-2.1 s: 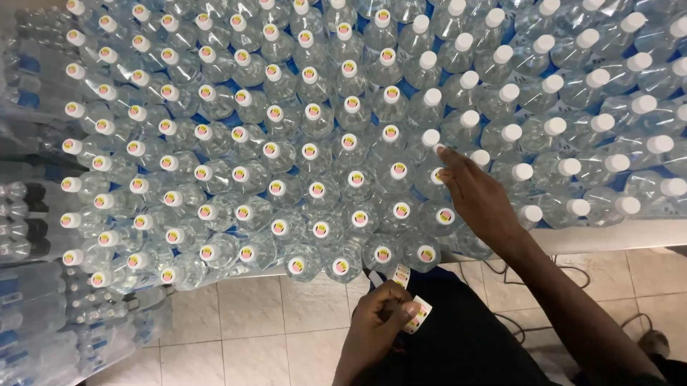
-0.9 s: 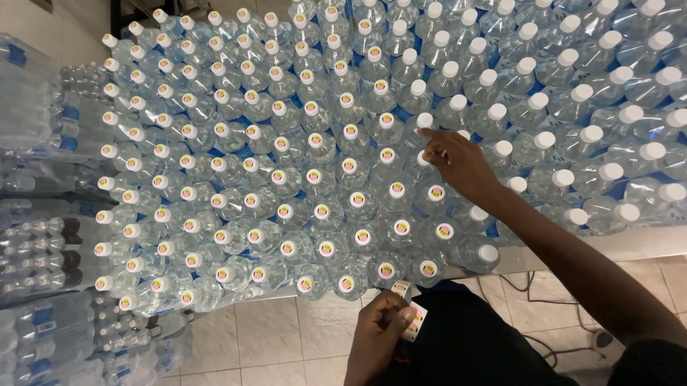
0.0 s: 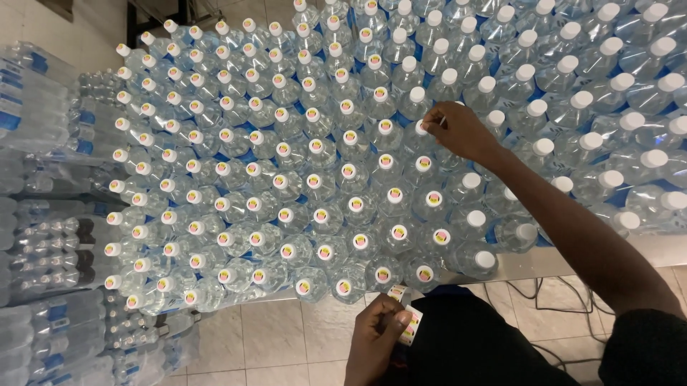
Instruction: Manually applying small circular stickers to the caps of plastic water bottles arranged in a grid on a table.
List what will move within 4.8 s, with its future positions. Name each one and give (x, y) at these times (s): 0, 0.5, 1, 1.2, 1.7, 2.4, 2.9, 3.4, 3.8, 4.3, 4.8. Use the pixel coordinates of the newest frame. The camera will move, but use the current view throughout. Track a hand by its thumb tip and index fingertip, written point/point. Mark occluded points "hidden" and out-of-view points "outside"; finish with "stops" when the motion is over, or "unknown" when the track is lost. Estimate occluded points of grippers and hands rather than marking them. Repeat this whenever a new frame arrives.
white backing strip of round stickers: (407, 320) (412, 315) (416, 302) (422, 311) (424, 318) (433, 319) (426, 313) (443, 314) (447, 303) (449, 302) (441, 309)
left hand: (408, 311)/(403, 322) (414, 307)/(405, 317) (399, 279)/(404, 291) (402, 291)/(396, 301) (409, 305)/(407, 288) (415, 307)/(413, 299) (403, 297)/(396, 297) (444, 313)/(437, 305) (446, 303)/(451, 297) (450, 301)/(452, 298) (454, 305)/(443, 312)
right hand: (421, 123)/(425, 126) (418, 114)/(414, 122) (450, 311)/(432, 289) (462, 323)/(451, 298) (453, 320)/(445, 307) (460, 323)/(458, 317) (461, 325)/(461, 318) (457, 316)/(456, 298) (457, 314)/(454, 290) (458, 310)/(457, 288) (460, 318)/(460, 283)

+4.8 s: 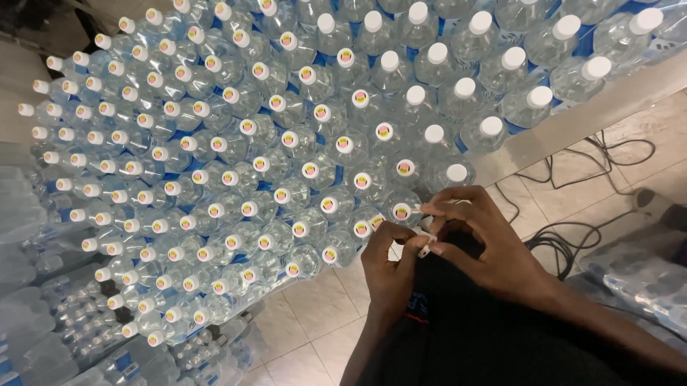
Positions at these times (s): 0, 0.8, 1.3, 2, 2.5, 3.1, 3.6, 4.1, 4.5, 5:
white backing strip of round stickers: (413, 242) (411, 251) (409, 253) (409, 252) (407, 272) (393, 260) (392, 241) (385, 238) stops
round yellow and pink sticker: hidden hidden hidden (426, 237) (448, 106) (346, 18) (348, 25) outside outside (331, 5)
round yellow and pink sticker: (416, 211) (425, 224) (429, 203) (432, 196) (495, 11) hidden hidden hidden hidden hidden
left hand: (425, 234)/(419, 244) (425, 250)/(416, 260) (426, 259)/(419, 238) (426, 250)/(410, 260) (419, 270)/(396, 281) (404, 256)/(388, 272) (403, 235)/(386, 253) (394, 233)/(381, 250) (391, 233)/(378, 249) (391, 229)/(380, 244)
right hand: (434, 245)/(423, 210) (441, 259)/(430, 236) (433, 258)/(427, 235) (439, 250)/(433, 227) (594, 52)/(499, 17) (316, 14)/outside (315, 7)/outside outside outside outside

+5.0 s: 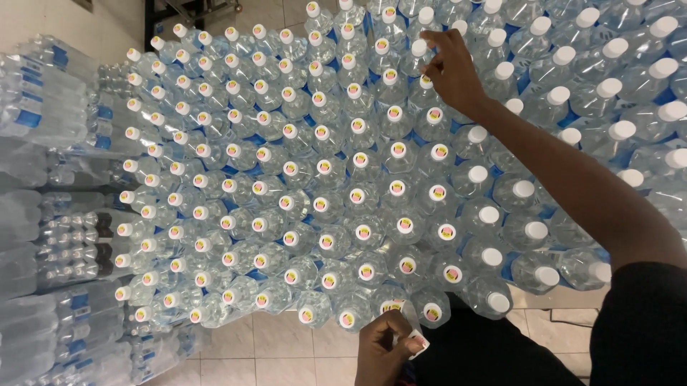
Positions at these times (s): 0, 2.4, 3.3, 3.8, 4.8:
white backing strip of round stickers: (412, 336) (400, 322) (434, 371) (440, 371) (445, 373)
left hand: (423, 336)/(405, 343) (409, 322)/(392, 333) (436, 370)/(439, 353) (442, 367)/(428, 372) (448, 361)/(440, 361)

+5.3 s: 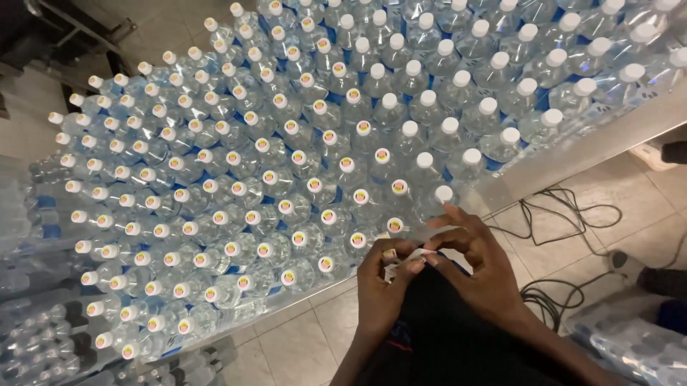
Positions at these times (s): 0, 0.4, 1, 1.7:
white backing strip of round stickers: (416, 256) (421, 266) (414, 273) (409, 274)
left hand: (421, 258)/(410, 246) (422, 256)/(422, 246) (423, 262)/(415, 266) (416, 261)/(415, 259)
right hand: (432, 258)/(448, 202) (431, 256)/(441, 223) (428, 272)/(436, 221) (426, 268)/(430, 229)

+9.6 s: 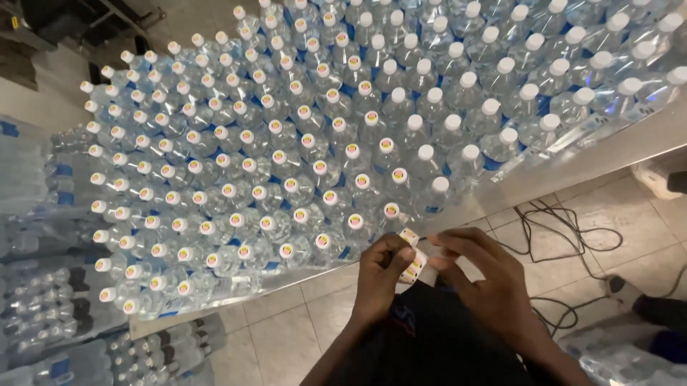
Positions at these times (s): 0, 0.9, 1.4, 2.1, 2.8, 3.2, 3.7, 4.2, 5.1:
white backing strip of round stickers: (411, 259) (557, 281) (568, 283) (539, 265) (535, 255) (520, 255) (513, 252) (534, 239) (571, 265)
round yellow and pink sticker: hidden hidden hidden hidden (565, 232) (559, 220) (542, 219) (577, 213) (606, 230)
round yellow and pink sticker: hidden hidden hidden hidden hidden (543, 229) (532, 230) (561, 239) (594, 248)
left hand: (412, 248)/(408, 258) (567, 282)/(557, 277) (579, 280)/(564, 284) (556, 271)/(536, 271) (548, 266)/(545, 251) (528, 261)/(524, 263) (523, 254)/(516, 257) (544, 250)/(528, 258) (576, 268)/(574, 257)
right hand: (433, 258)/(428, 240) (586, 285)/(585, 279) (587, 291)/(601, 267) (581, 273)/(594, 248) (556, 263)/(577, 228) (542, 257)/(546, 243) (533, 256)/(549, 222) (553, 257)/(590, 218) (595, 274)/(620, 239)

